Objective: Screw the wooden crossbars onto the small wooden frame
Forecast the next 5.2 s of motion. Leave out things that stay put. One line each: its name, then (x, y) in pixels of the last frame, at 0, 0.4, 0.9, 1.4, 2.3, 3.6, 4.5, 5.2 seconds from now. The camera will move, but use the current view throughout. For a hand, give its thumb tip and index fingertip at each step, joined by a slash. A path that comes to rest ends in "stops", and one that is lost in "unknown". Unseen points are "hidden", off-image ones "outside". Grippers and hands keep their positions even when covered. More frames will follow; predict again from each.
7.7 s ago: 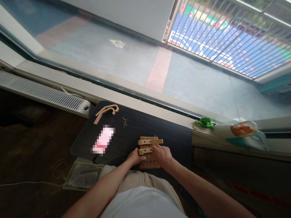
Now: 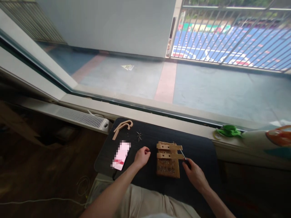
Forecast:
curved wooden crossbar: (121, 127) (121, 127) (126, 136) (162, 157) (172, 171) (169, 164) stops
black-handled screwdriver: (186, 160) (179, 164) (185, 168) (181, 170) (187, 174) (183, 165) stops
left hand: (149, 152)/(149, 151) (118, 132)/(114, 133) (128, 146)/(128, 146) (173, 166)/(171, 164) (164, 174)/(162, 172) (162, 165)/(161, 165) (163, 166)/(162, 166) (163, 168)/(163, 168)
right hand: (184, 163)/(183, 161) (178, 168)/(177, 167) (181, 169)/(180, 170) (175, 171)/(174, 173) (186, 175)/(186, 184) (182, 167)/(182, 173) (182, 166)/(182, 172) (182, 169)/(183, 174)

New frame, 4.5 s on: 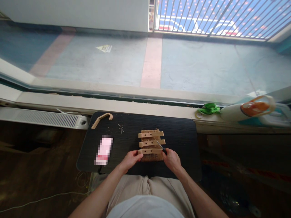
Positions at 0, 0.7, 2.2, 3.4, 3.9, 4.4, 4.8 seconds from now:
curved wooden crossbar: (150, 151) (150, 153) (150, 161) (150, 150) stops
black-handled screwdriver: (163, 150) (163, 151) (164, 159) (163, 149) stops
left hand: (143, 155)/(144, 154) (143, 157)/(144, 156) (143, 165)/(143, 165) (143, 155)/(144, 153) stops
right hand: (163, 151)/(164, 155) (163, 153)/(164, 157) (164, 161)/(165, 166) (163, 151)/(164, 155) stops

